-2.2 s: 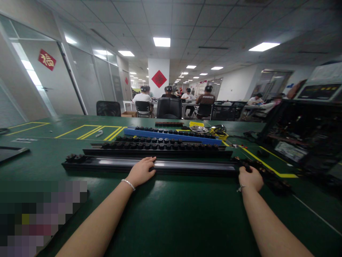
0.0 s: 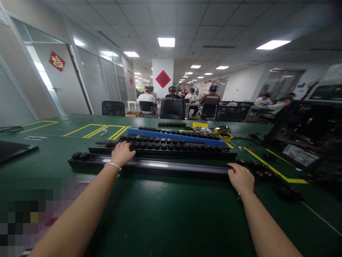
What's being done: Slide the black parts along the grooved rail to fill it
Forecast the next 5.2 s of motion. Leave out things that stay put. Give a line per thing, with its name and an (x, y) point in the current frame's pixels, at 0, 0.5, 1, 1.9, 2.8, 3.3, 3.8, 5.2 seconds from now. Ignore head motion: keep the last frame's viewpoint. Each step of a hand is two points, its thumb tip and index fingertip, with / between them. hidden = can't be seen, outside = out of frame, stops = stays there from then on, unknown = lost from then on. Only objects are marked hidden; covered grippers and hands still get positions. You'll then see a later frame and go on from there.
small black plastic part: (84, 156) (86, 154) (88, 154) (90, 156) (97, 155) (103, 156) (108, 158) (113, 159)
left hand: (134, 151)/(130, 145) (93, 158)/(85, 155) (95, 157)/(86, 157) (98, 156)/(90, 160) (101, 157)/(96, 161) (107, 158)/(101, 160) (112, 158)/(106, 157) (118, 157)/(113, 158)
right hand: (232, 170)/(227, 165) (232, 169)/(230, 165) (237, 169)/(241, 164) unknown

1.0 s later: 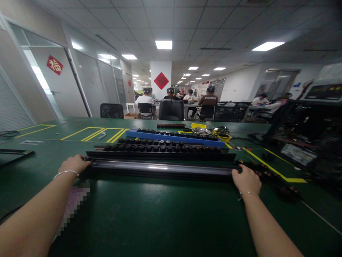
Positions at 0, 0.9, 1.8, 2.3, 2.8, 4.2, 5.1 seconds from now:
small black plastic part: (85, 158) (88, 160) (95, 158) (100, 159) (106, 161) (110, 162) (116, 163)
left hand: (92, 161)/(84, 161) (95, 160)/(88, 164) (99, 161)/(93, 165) (105, 162)/(99, 163) (110, 162)/(104, 160) (116, 161)/(111, 161) (122, 162)/(117, 162)

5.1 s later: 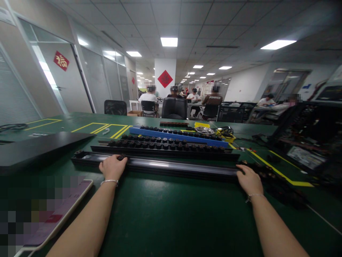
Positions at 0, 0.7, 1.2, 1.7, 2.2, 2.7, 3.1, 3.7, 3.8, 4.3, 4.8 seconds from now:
small black plastic part: (121, 158) (124, 158) (125, 158) (126, 158) (127, 159) (128, 159) (128, 159) (128, 158) (128, 158) (130, 159) (134, 159)
left hand: (126, 157)/(121, 158) (129, 158)/(124, 158) (130, 158)/(125, 159) (131, 158)/(126, 159) (133, 158)/(128, 159) (133, 159)/(128, 159) (133, 158)/(128, 159) (134, 159)/(129, 159) (134, 159)/(129, 159) (136, 159)/(130, 159) (139, 159)/(134, 160)

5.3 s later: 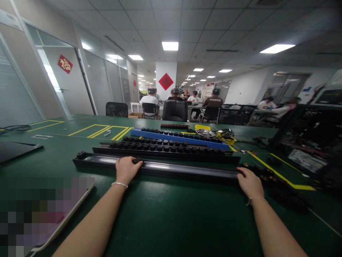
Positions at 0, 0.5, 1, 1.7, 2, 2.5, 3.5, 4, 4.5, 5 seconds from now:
small black plastic part: (136, 161) (139, 161) (141, 161) (143, 162) (146, 163) (149, 163) (151, 164) (156, 164) (159, 164) (160, 164)
left hand: (142, 161)/(136, 162) (145, 162)/(139, 163) (146, 162)/(141, 163) (148, 163)/(142, 163) (150, 163)/(145, 162) (150, 163)/(147, 162) (149, 162)/(150, 163) (153, 164)/(153, 165) (154, 165)/(156, 166) (156, 168)/(158, 166)
right hand: (240, 174)/(236, 170) (240, 174)/(236, 169) (240, 174)/(236, 169) (240, 174)/(236, 170) (240, 174)/(236, 170) (240, 174)/(236, 170) (240, 174)/(236, 170) (240, 174)/(236, 170) (240, 174)/(237, 169) (218, 170)/(215, 162)

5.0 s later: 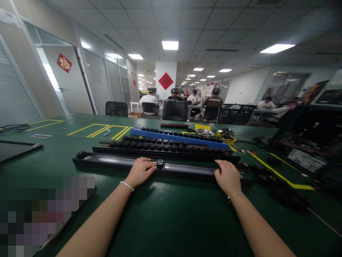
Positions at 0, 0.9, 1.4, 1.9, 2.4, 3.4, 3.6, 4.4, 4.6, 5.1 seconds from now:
small black plastic part: (160, 163) (165, 164) (166, 164) (168, 164) (170, 165) (174, 166) (175, 166) (178, 166) (179, 166) (182, 166)
left hand: (156, 167)/(158, 166) (159, 172)/(162, 166) (160, 175)/(164, 167) stops
right hand: (218, 170)/(215, 161) (176, 178)/(169, 169) (176, 179)/(169, 169) (177, 180)/(170, 169) (179, 180)/(173, 170) (183, 179)/(177, 170) (183, 178)/(178, 170) (184, 178)/(180, 171) (183, 177)/(180, 172) (184, 172)/(184, 173)

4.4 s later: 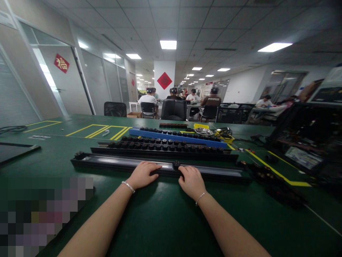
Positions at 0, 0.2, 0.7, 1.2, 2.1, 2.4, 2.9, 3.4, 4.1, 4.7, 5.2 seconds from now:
small black plastic part: (176, 166) (177, 166) (180, 166) (183, 166) (186, 166) (186, 167) (187, 166) (190, 167) (192, 167) (195, 167) (195, 167)
right hand: (182, 177)/(178, 171) (182, 176)/(179, 171) (182, 171)/(183, 172) (182, 168)/(185, 162) (184, 167)/(186, 164) (184, 167)/(185, 164) (185, 167)/(187, 165) (189, 167)/(190, 165) (190, 168)/(192, 165) (193, 168)/(194, 166) (193, 168)/(194, 165)

